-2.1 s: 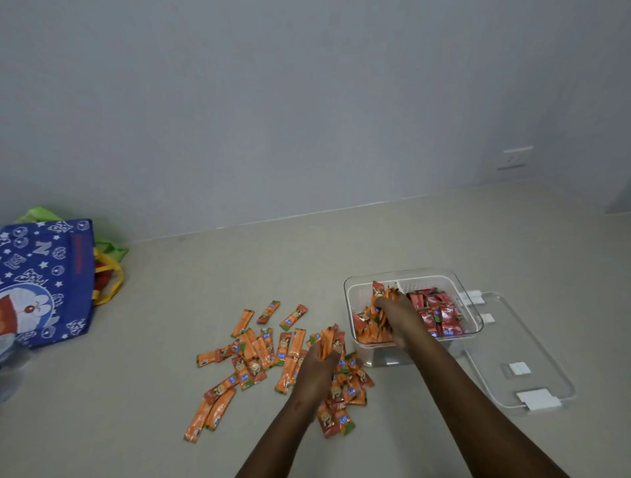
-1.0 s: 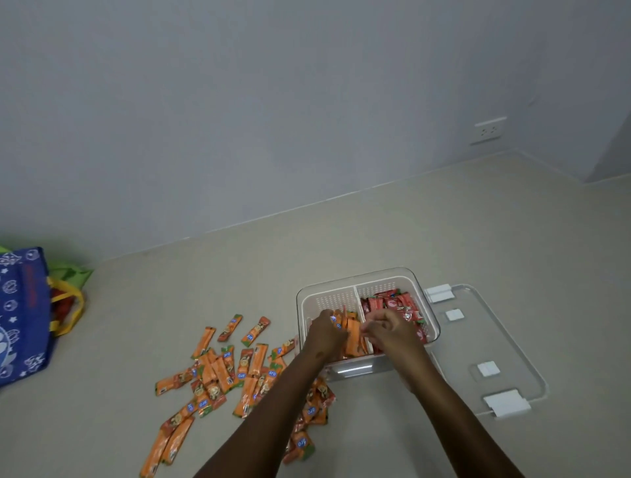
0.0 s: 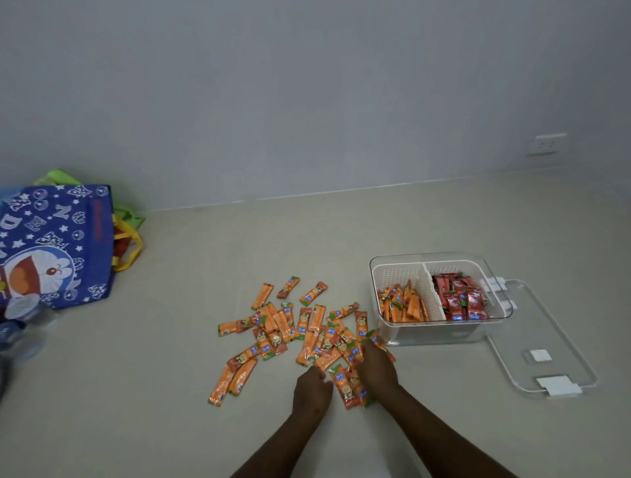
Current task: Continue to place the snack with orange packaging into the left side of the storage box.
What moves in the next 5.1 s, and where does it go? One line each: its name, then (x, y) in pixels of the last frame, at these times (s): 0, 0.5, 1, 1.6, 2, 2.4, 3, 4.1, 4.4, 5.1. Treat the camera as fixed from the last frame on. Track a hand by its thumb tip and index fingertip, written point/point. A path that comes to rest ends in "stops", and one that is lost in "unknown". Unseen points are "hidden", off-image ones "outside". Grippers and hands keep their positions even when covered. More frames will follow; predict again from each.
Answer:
bunch of orange snack packets: hidden (335, 377) (322, 346) (329, 356) (314, 347) (328, 339) (308, 336) (352, 341) (345, 347) (325, 318)
bunch of orange snack packets: hidden (368, 377) (370, 370) (380, 359) (357, 365) (370, 357) (348, 377) (387, 363) (380, 360) (370, 352)
left hand: (330, 379)/(327, 380) (334, 372)/(331, 378) (329, 347)/(324, 342) (335, 361)/(328, 351) (317, 347)/(314, 348) (336, 345)/(327, 333) (315, 337)/(309, 338) (357, 343)/(356, 340) (349, 350)/(342, 348) (335, 320)/(326, 315)
right hand: (359, 359)/(358, 349) (379, 368)/(375, 367) (367, 377)/(369, 364) (373, 358)/(367, 363) (360, 371)/(354, 352) (361, 361)/(360, 350) (348, 388)/(351, 383) (383, 370)/(381, 364) (381, 368)/(378, 348) (362, 347)/(365, 358)

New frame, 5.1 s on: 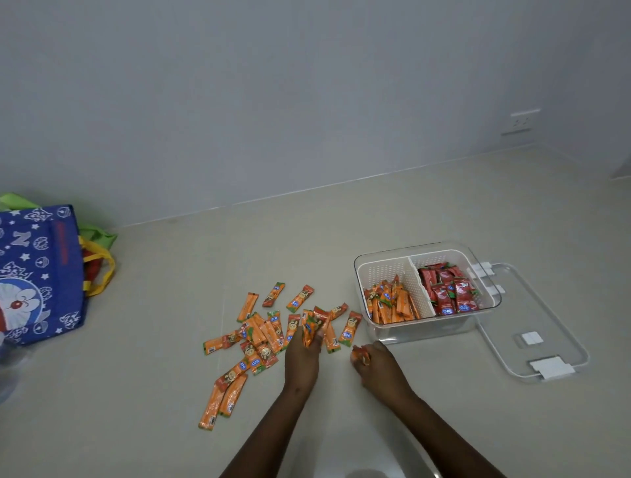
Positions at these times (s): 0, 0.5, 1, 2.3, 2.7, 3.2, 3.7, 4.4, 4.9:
bunch of orange snack packets: (313, 325) (324, 322) (375, 278) hidden hidden hidden hidden hidden hidden
bunch of orange snack packets: (362, 356) (389, 283) (401, 297) hidden hidden hidden hidden hidden hidden
bunch of orange snack packets: hidden hidden hidden hidden (207, 394) (203, 374) (238, 364) (247, 344) (226, 375)
bunch of orange snack packets: hidden hidden hidden hidden hidden (290, 351) (307, 324) (301, 318) (289, 329)
left hand: (323, 327)/(313, 321) (336, 322)/(317, 318) (381, 284)/(376, 294) (231, 395)/(231, 391) (212, 394)/(208, 395) (217, 376)/(214, 373) (246, 365)/(239, 369) (257, 346)/(253, 354) (235, 380)/(226, 383)
right hand: (353, 352)/(358, 363) (377, 282)/(390, 287) (422, 280)/(418, 276) (294, 377)/(290, 379) (276, 390)/(275, 393) (292, 358)/(293, 351) (299, 330)/(300, 333) (297, 319)/(297, 325) (284, 334)/(288, 337)

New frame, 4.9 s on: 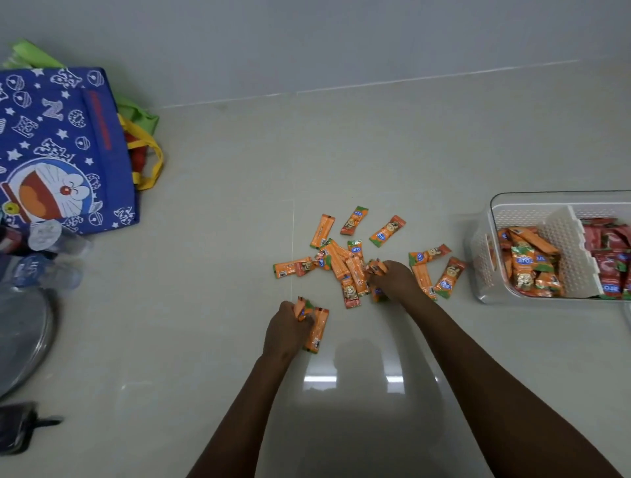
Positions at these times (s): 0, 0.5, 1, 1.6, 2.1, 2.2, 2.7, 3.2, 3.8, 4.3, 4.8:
bunch of orange snack packets: (306, 311) (337, 290) (348, 289) (360, 306) (376, 300) (382, 292) (454, 293) (535, 235) (515, 241) (515, 241) hidden
bunch of orange snack packets: (377, 270) (413, 277) (422, 254) (450, 269) (448, 304) (468, 303) (547, 247) (606, 261) hidden hidden hidden
left hand: (311, 314)/(300, 314) (345, 291)/(339, 295) (355, 293)/(353, 298) (368, 310)/(364, 304) (386, 307)/(383, 296) (394, 302)/(388, 285) (483, 301)/(474, 290) (567, 246)/(564, 248) (498, 270)/(498, 260) (342, 314)/(342, 307) (305, 262)/(309, 255)
right hand: (370, 274)/(374, 278) (406, 282)/(420, 284) (431, 267)/(430, 254) (443, 280)/(466, 266) (441, 312)/(440, 312) (453, 307)/(453, 300) (541, 253)/(534, 248) (628, 269)/(626, 254) (587, 277)/(588, 265) (402, 308)/(394, 289) (387, 293)/(382, 288)

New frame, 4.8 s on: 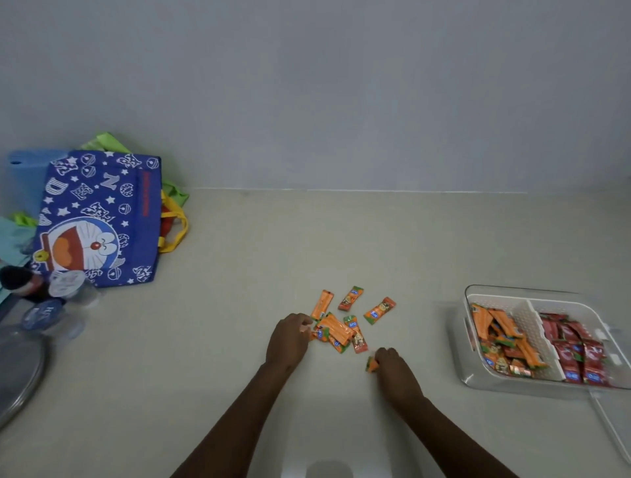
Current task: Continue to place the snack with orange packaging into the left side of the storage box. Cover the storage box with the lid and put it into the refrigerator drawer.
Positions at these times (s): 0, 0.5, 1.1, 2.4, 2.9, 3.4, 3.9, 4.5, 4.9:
bunch of orange snack packets: hidden (312, 324) (325, 300) (333, 333) (311, 330) (345, 331) (459, 322) (534, 329) hidden
bunch of orange snack packets: (372, 364) (386, 310) (365, 288) (360, 324) (337, 317) (406, 339) (509, 325) hidden hidden
left hand: (307, 330)/(311, 324) (310, 326)/(311, 323) (327, 305)/(317, 300) (331, 341)/(328, 328) (311, 338)/(310, 331) (353, 337)/(342, 347) (468, 326)/(468, 327) (540, 337)/(519, 314) outside
right hand: (379, 368)/(375, 364) (380, 308)/(396, 315) (366, 297)/(365, 288) (358, 325)/(358, 326) (334, 326)/(343, 323) (398, 331)/(393, 330) (506, 325)/(497, 325) outside outside

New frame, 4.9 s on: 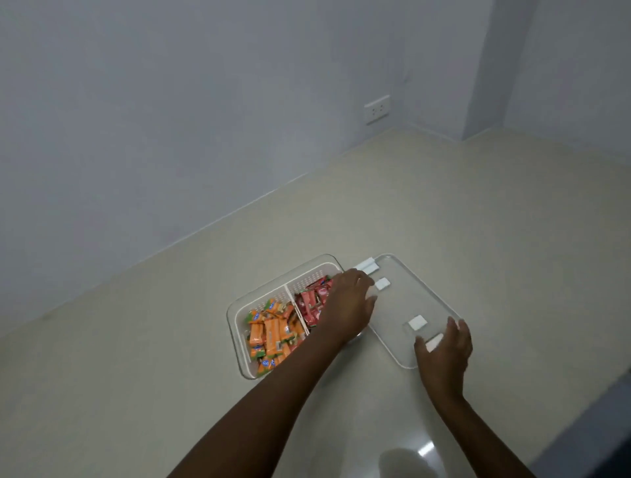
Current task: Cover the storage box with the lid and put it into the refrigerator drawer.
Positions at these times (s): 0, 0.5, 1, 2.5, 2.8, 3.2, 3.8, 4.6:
clear lid with white latches: (404, 310) (403, 310) (433, 285) (294, 311) (294, 310) (295, 310) (296, 310) (285, 314)
left hand: (373, 299)/(371, 284) (381, 285)/(364, 263) (392, 238)/(375, 238) (243, 326)/(240, 336) (240, 326)/(231, 347) (235, 324)/(224, 325) (240, 322)/(237, 325) (275, 370)/(279, 346)
right hand: (417, 340)/(447, 324) (433, 347)/(464, 336) (484, 320)/(493, 304) (336, 274)/(335, 265) (338, 277)/(344, 264) (337, 267)/(350, 270) (334, 263)/(345, 283) (372, 370)/(379, 338)

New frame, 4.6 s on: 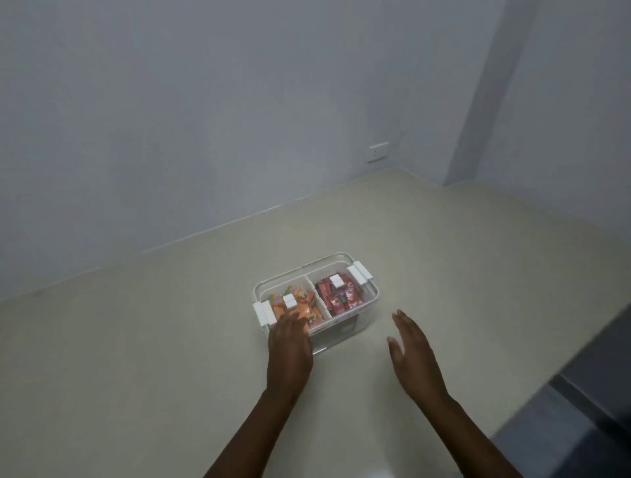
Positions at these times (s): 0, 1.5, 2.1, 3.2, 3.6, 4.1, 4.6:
left hand: (304, 339)/(307, 320) outside outside unknown
right hand: (390, 339)/(395, 316) outside unknown

